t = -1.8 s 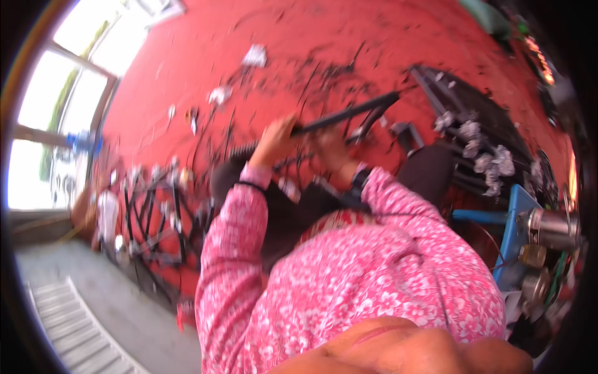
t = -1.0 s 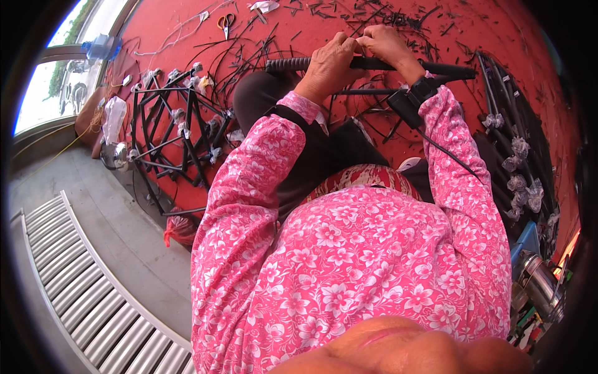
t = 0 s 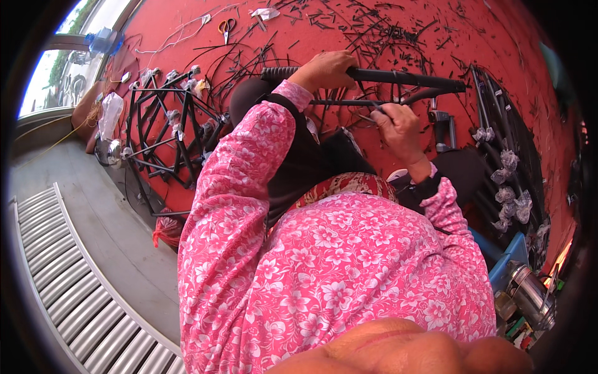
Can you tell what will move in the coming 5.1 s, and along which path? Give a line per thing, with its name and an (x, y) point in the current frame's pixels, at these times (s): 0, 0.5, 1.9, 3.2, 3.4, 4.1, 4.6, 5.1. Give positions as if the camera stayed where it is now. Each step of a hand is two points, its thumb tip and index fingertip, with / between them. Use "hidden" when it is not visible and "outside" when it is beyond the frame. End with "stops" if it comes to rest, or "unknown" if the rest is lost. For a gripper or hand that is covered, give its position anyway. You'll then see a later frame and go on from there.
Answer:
black metal frame with woven strands: (361, 87) (362, 87) (361, 89) (361, 89) (368, 90) (371, 92) (363, 75) (287, 10)
long black plastic rattan strip: (376, 106) (370, 46) (362, 59) (358, 61) (359, 61) (356, 53) (377, 70) (397, 88)
left hand: (354, 85)/(353, 69) (366, 85)/(352, 70) (370, 70)/(356, 69) (358, 81)/(359, 71) (363, 95)/(369, 78) (366, 95)/(372, 78) (367, 66)/(357, 54) outside
right hand: (372, 107)/(378, 106) (379, 17)/(376, 23) (360, 58)/(361, 67) (353, 65)/(362, 68) (352, 65)/(360, 67) (364, 48)/(368, 55) (448, 72)/(446, 65) (449, 88)/(447, 85)

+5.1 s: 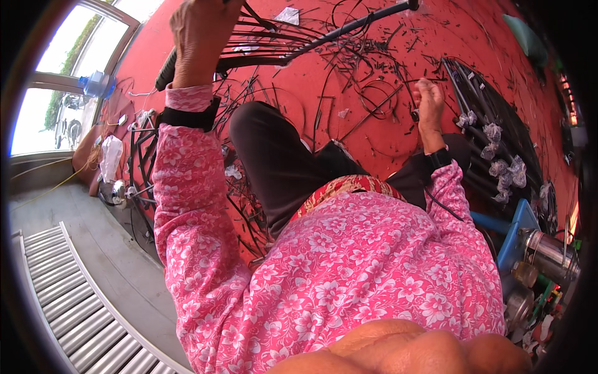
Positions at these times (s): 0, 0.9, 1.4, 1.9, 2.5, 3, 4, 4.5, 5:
black metal frame with woven strands: (266, 39) (215, 51) (175, 83) (181, 78) (171, 55) (179, 60) (181, 78) (154, 68) (163, 62)
long black plastic rattan strip: (374, 93) (295, 79) (357, 27) (339, 75) (326, 46) (302, 15) outside (432, 11) (396, 41)
left hand: outside (130, 26)/(119, 38) (113, 80)/(107, 90) (122, 64)/(115, 77) (84, 58)/(79, 66) (73, 76)/(71, 80) (92, 79)/(85, 89) (64, 60)/(64, 62) (60, 66)/(59, 61)
right hand: (419, 82)/(418, 80) (293, 97)/(293, 89) (500, 88)/(500, 84) (466, 75)/(458, 71) (336, 35)/(339, 30) (298, 23)/(301, 31) (533, 52)/(532, 57) (473, 80)/(465, 75) (410, 112)/(408, 97)

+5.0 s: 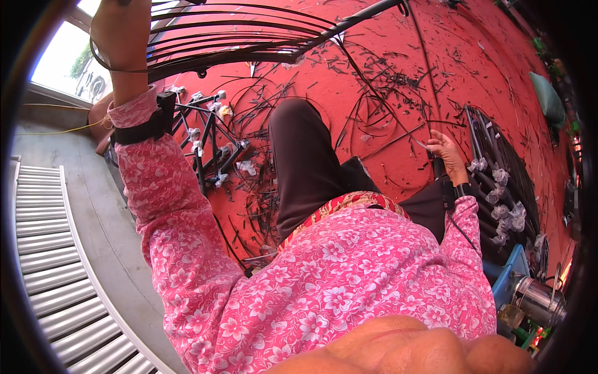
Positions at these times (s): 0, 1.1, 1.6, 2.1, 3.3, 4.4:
black metal frame with woven strands: (234, 33) (279, 69) (306, 74) (265, 85) (249, 79) (294, 72)
long black plastic rattan strip: (430, 79) (387, 94) (409, 105) (436, 114) (338, 69) (379, 88)
left hand: outside (253, 18)/(253, 7) (287, 41)/(286, 38) (237, 49)/(233, 45) (207, 32)/(199, 16) (280, 46)/(276, 42)
right hand: (430, 146)/(430, 133) (390, 42)/(385, 41) (471, 45)/(449, 39) unknown

